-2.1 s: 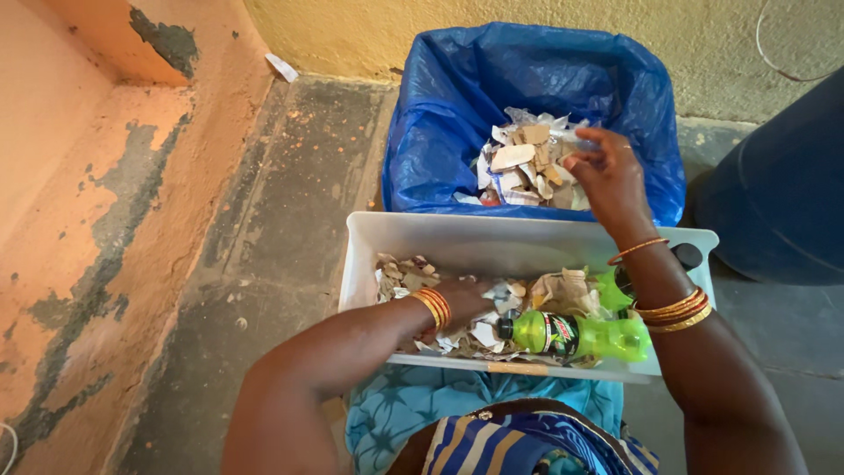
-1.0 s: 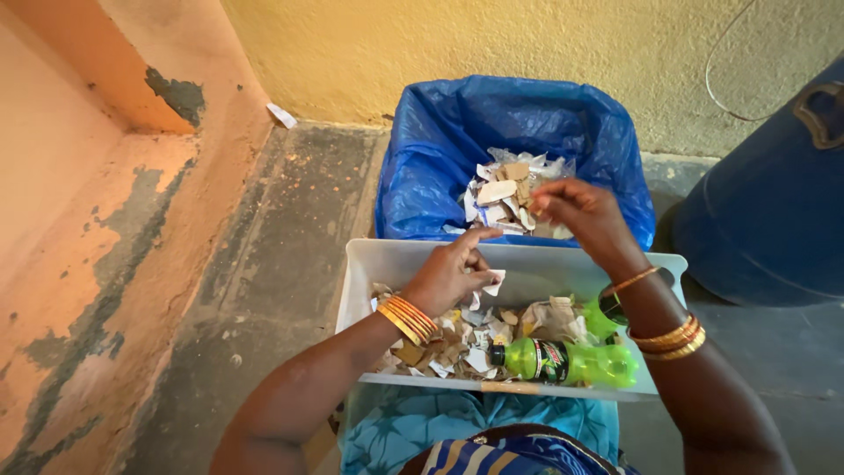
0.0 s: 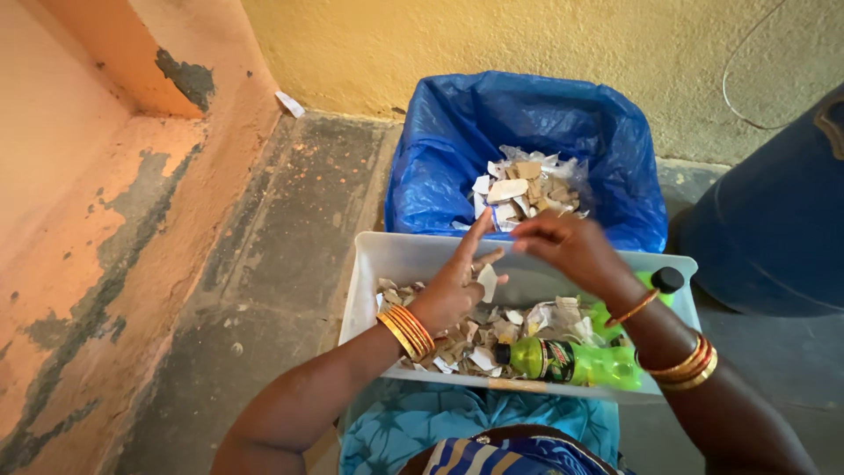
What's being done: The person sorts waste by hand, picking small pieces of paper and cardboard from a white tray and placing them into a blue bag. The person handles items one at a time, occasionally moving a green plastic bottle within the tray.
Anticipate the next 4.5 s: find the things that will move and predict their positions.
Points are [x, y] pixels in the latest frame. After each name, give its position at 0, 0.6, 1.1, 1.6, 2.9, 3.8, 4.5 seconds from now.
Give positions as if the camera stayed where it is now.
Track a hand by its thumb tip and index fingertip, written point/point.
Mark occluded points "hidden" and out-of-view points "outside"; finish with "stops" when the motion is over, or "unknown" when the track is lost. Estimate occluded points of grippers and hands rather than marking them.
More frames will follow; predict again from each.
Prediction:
off-white card scrap: [487, 282] [570, 155] hidden hidden hidden hidden hidden
small beige paper scrap: hidden hidden hidden [489, 291] [578, 166] hidden hidden
left hand: [479, 293]/[485, 211] [461, 347]/[475, 328] [479, 310]/[476, 311] [484, 289]/[492, 281] [492, 318]/[490, 320] [493, 303]/[482, 298] [472, 294]/[473, 295]
right hand: [522, 244]/[518, 230] [576, 162]/[577, 149] [559, 181]/[564, 166] [533, 206]/[530, 199] [592, 162]/[583, 160] [570, 182]/[562, 174] [547, 199]/[544, 191]

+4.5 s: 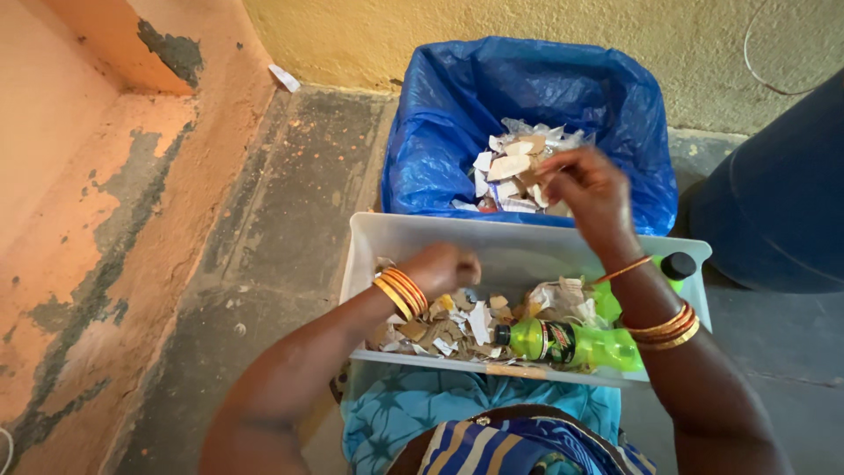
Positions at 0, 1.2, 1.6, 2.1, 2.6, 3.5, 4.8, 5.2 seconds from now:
long white paper scrap: hidden hidden [496, 246] [554, 151] [537, 179] [537, 179] hidden hidden
rectangular brown cardboard piece: hidden hidden hidden hidden hidden [481, 213] [519, 160] [519, 160]
large white paper scrap: hidden hidden hidden hidden hidden [451, 296] [474, 299] [497, 236]
left hand: [472, 275]/[473, 276] [472, 324]/[474, 320] [492, 254]/[482, 254] [442, 300]/[436, 279] [475, 287]/[475, 280] [484, 221]/[485, 213] [470, 286]/[468, 291] [489, 232]/[481, 227]
right hand: [550, 176]/[547, 167] [561, 167]/[555, 159] [515, 249]/[507, 225] [582, 153]/[577, 141] [565, 164]/[576, 142] [514, 245]/[502, 212] [572, 154]/[572, 141] [511, 246]/[493, 212]

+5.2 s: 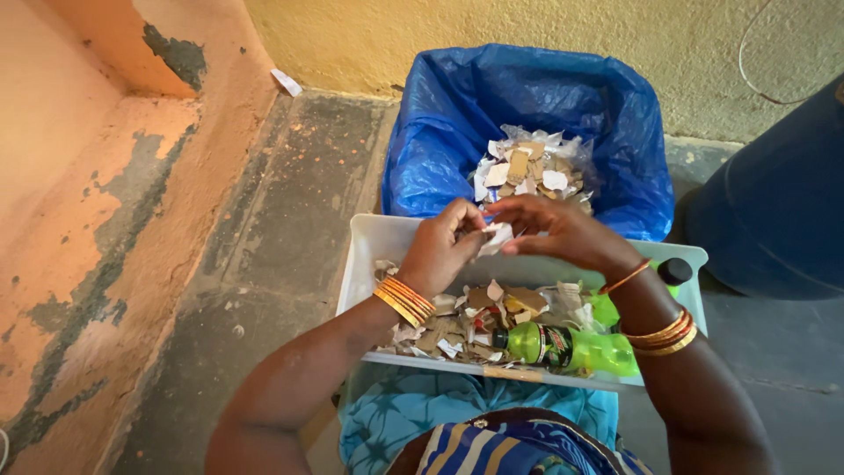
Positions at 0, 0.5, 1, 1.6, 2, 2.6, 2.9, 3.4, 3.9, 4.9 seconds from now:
large white paper scrap: [496, 239] [563, 170] [490, 182] stops
torn brown cardboard piece: hidden hidden hidden [498, 240] [550, 159] [596, 100] [539, 168] [539, 168] hidden hidden
rounded brown cardboard piece: hidden hidden hidden hidden hidden hidden [477, 284] [486, 239] [529, 176] hidden
left hand: [488, 236]/[480, 230] [509, 299]/[513, 295] [504, 297]/[503, 294] [498, 258]/[484, 253] [473, 304]/[476, 303] [490, 290]/[479, 296] [477, 294]/[472, 284] [469, 243]/[472, 245] [452, 275]/[451, 275] [478, 280]/[477, 271]
right hand: [511, 249]/[492, 216] [579, 165]/[566, 156] [553, 176]/[560, 142] [509, 237]/[497, 230] [580, 160]/[574, 152] [583, 150]/[584, 118] [566, 167]/[563, 146] [507, 236]/[492, 211] [543, 184]/[547, 160] [541, 184]/[534, 175]

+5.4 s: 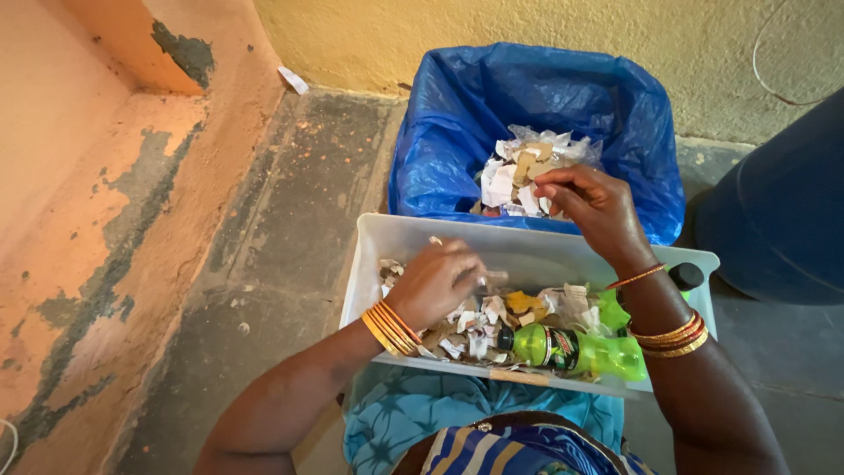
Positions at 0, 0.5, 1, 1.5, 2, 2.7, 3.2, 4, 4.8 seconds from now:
pale beige cardboard piece: [493, 278] [564, 160] [543, 178] [543, 178] [543, 178] [543, 178] [543, 178] hidden hidden
small tan cardboard scrap: hidden hidden hidden [462, 270] [505, 231] hidden hidden hidden hidden
cream cardboard scrap: hidden hidden hidden hidden hidden hidden [477, 270] [545, 178] [544, 178]
left hand: [480, 275]/[476, 273] [465, 272]/[457, 274] [411, 312]/[411, 307] [463, 266]/[464, 262] [505, 234]/[497, 222] [434, 281]/[432, 281] [472, 277]/[476, 278] [475, 269]/[453, 283] [465, 293]/[466, 288]
right hand: [550, 188]/[541, 180] [577, 174]/[577, 164] [563, 178]/[575, 148] [580, 169]/[582, 154] [516, 227]/[511, 220] [591, 166]/[595, 145] [593, 165]/[593, 154] [569, 171]/[564, 167] [593, 160]/[593, 151]

